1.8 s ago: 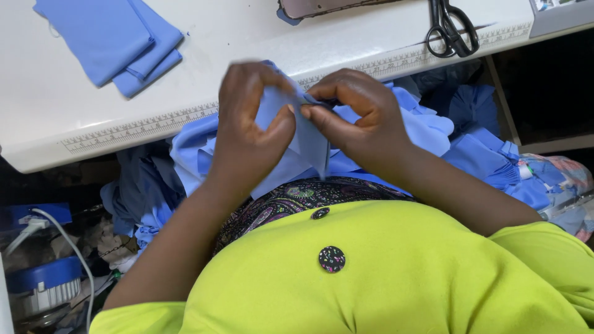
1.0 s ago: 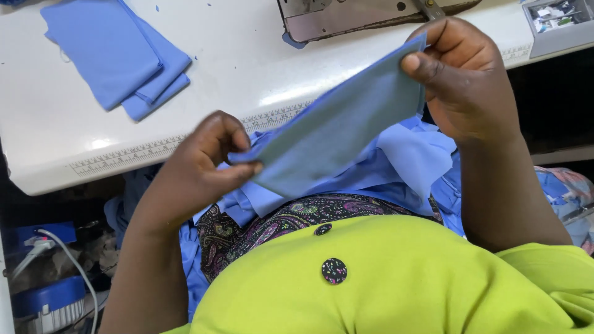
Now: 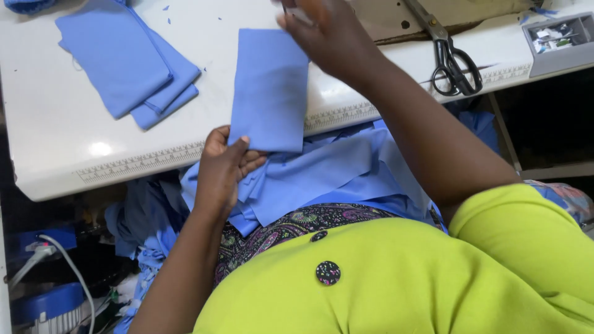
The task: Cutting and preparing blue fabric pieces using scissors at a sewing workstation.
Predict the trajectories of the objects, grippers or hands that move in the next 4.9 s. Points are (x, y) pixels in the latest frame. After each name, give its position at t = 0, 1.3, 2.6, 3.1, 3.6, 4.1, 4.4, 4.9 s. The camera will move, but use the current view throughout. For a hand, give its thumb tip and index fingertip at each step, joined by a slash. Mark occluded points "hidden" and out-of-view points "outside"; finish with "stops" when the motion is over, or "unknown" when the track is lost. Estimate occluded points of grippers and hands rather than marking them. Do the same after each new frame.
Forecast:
black-handled tailor scissors: (438, 35) (412, 146) (378, 128) (354, 107) (363, 109) (318, 84) (320, 86) (295, 70)
left hand: (245, 135)/(241, 130) (320, 99)/(273, 59) (320, 106)/(263, 56) (296, 102)/(238, 57) stops

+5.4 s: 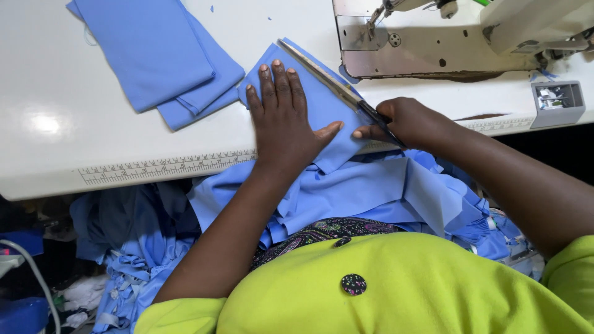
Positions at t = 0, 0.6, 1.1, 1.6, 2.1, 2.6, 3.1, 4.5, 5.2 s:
black-handled tailor scissors: (353, 96) (497, 156) (446, 175) (408, 149) (384, 134) (400, 141) (378, 129) (445, 177) (420, 194)
blue fabric piece: (312, 107) (305, 103) (327, 154) (328, 152) (323, 153) (323, 152) (324, 152) (319, 87) (369, 205)
thin blue fabric strip: (317, 63) (468, 129) hidden hidden hidden hidden hidden hidden hidden
left hand: (341, 123)/(292, 67) (329, 97)/(299, 58) (342, 165)/(351, 141) (340, 163)/(348, 140) (337, 162)/(346, 139) (334, 162)/(346, 140) (334, 162)/(346, 139) (338, 125)/(343, 120) (356, 182)/(355, 177)
right hand: (354, 135)/(388, 136) (481, 198)/(478, 213) (447, 215)/(479, 209) (412, 198)/(438, 185) (391, 184)/(420, 171) (412, 189)/(438, 175) (392, 170)/(415, 164) (417, 216)/(434, 221) (415, 226)/(445, 220)

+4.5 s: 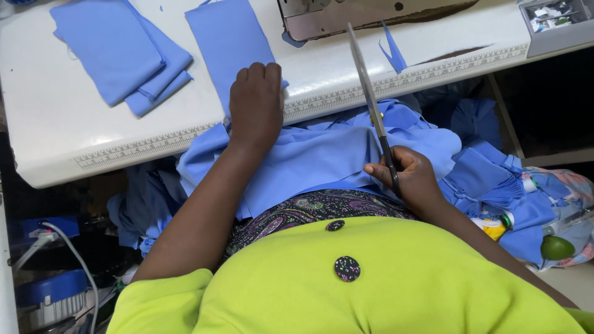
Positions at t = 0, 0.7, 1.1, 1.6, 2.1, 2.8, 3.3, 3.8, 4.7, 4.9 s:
black-handled tailor scissors: (378, 121) (351, 140) (351, 146) (389, 114) (410, 60) (402, 36) stops
blue fabric piece: (234, 54) (279, 151) (279, 152) (105, 56) (90, 51) stops
blue fabric piece: hidden hidden hidden (306, 162) (316, 160) (301, 160) (235, 118) (230, 110) (295, 131) (292, 118)
left hand: (274, 90)/(273, 83) (265, 133)/(267, 128) (263, 132)/(264, 129) (124, 31)/(91, 51) (262, 172)/(248, 167) (274, 151)/(276, 147) (88, 79)/(85, 86) (40, 100)/(27, 80) (297, 142)/(303, 137) (299, 139)/(309, 135)
right hand: (366, 168)/(386, 170) (359, 176)/(390, 166) (359, 184)/(392, 177) (379, 162)/(401, 164) (413, 106)/(426, 107) (309, 154)/(293, 126) (386, 141)/(389, 124) (456, 99)/(450, 92) (314, 145)/(315, 133) (308, 141)/(321, 129)

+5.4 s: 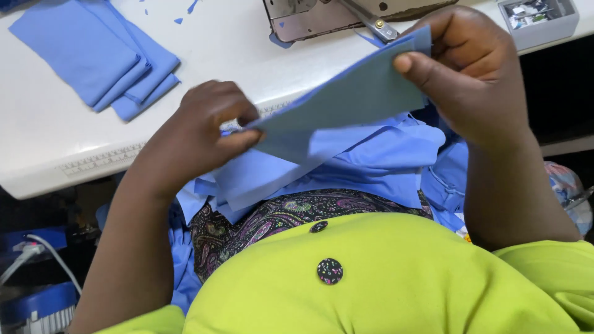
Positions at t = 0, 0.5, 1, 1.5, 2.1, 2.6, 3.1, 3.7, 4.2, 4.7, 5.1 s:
black-handled tailor scissors: (382, 28) (382, 28) (382, 28) (382, 28) (390, 33) (392, 69) (351, 102) (335, 92) (320, 85) (305, 87) (290, 80)
blue fabric piece: (339, 100) (260, 103) (230, 71) (222, 71) (235, 65) (248, 103) (251, 103) (250, 101) (248, 107) (244, 107) (243, 106)
left hand: (258, 139)/(254, 135) (209, 135)/(207, 123) (188, 94)/(167, 69) (254, 139)/(217, 87) (259, 57)/(254, 31) (272, 118)/(254, 78) (274, 117)/(251, 83) (273, 117)/(249, 85) (271, 119)/(249, 92) (269, 118)/(246, 88) (268, 118)/(245, 87)
right hand: (398, 66)/(405, 54) (287, 46)/(295, 46) (231, 8)/outside (226, 64)/(218, 30) (403, 62)/(402, 43) (392, 115)/(411, 114) (365, 144)/(379, 124) (342, 129)/(372, 114) (328, 132)/(354, 102) (308, 121)/(335, 114) (290, 113)/(319, 108)

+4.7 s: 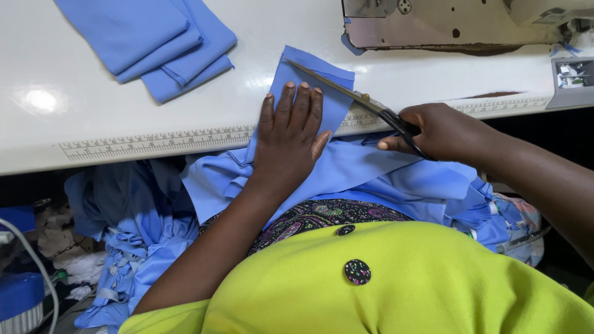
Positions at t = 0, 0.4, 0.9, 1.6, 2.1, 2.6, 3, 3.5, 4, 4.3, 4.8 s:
black-handled tailor scissors: (369, 102) (356, 91) (418, 95) (446, 153) (421, 132) (419, 139) (397, 110) (375, 92) (368, 89) (354, 74) (400, 95)
blue fabric piece: (299, 109) (298, 108) (294, 72) (308, 89) (306, 83) (303, 88) (304, 91) (302, 91) (303, 92) (304, 94) (312, 94)
blue fabric strip: hidden (321, 61) (380, 32) (377, 33) (377, 33) (377, 33) (377, 33) (377, 33) (377, 33) (377, 33) (383, 32)
thin blue fabric strip: hidden hidden hidden hidden hidden hidden hidden hidden hidden (317, 43) (355, 27)
left hand: (332, 131)/(319, 94) (332, 131)/(318, 93) (290, 37)/(284, 18) (352, 106)/(323, 57) (369, 116)/(320, 46) (356, 107)/(311, 47) (332, 95)/(287, 43) (333, 96)/(286, 43) (333, 96)/(285, 46) (334, 96)/(287, 45) (335, 96)/(293, 43)
right hand: (380, 146)/(410, 145) (363, 133)/(395, 135) (411, 141)/(433, 144) (457, 204)/(490, 197) (423, 194)/(455, 173) (419, 184)/(462, 184) (394, 158)/(435, 155) (374, 151)/(416, 138) (365, 140)/(401, 134) (350, 119)/(389, 117) (402, 131)/(420, 154)

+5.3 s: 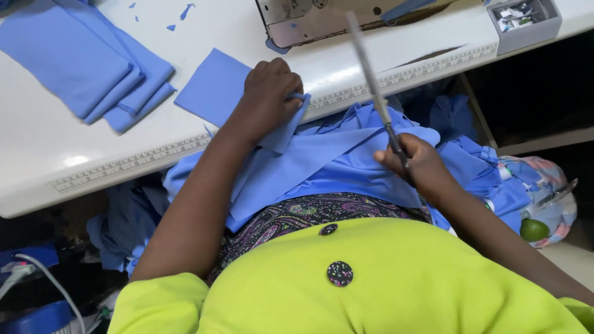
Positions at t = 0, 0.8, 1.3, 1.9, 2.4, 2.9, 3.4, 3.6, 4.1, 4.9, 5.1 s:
black-handled tailor scissors: (381, 107) (349, 117) (385, 37) (410, 52) stops
blue fabric piece: (241, 100) (238, 95) (245, 101) (147, 64) (107, 100) stops
blue fabric piece: (297, 169) (297, 169) (297, 169) (297, 169) (297, 169) (303, 168) (304, 180) (305, 172) (283, 134) (280, 110) (288, 128)
left hand: (296, 103)/(295, 92) (285, 92)/(283, 86) (232, 90)/(219, 79) (136, 55)/(129, 59) (244, 150)/(234, 155) (266, 178)/(260, 163) (270, 202)/(265, 191) (239, 167)/(246, 163) (151, 130)/(147, 123) (174, 136)/(174, 156) (284, 147)/(281, 151)
right hand: (378, 155)/(393, 159) (351, 155)/(379, 151) (402, 79)/(408, 75) (323, 70)/(330, 74) (319, 106)/(324, 98) (342, 204)/(342, 203) (326, 174)/(325, 163) (353, 162)/(354, 154) (409, 127)/(411, 122) (378, 97)/(388, 90) (334, 130)/(338, 129)

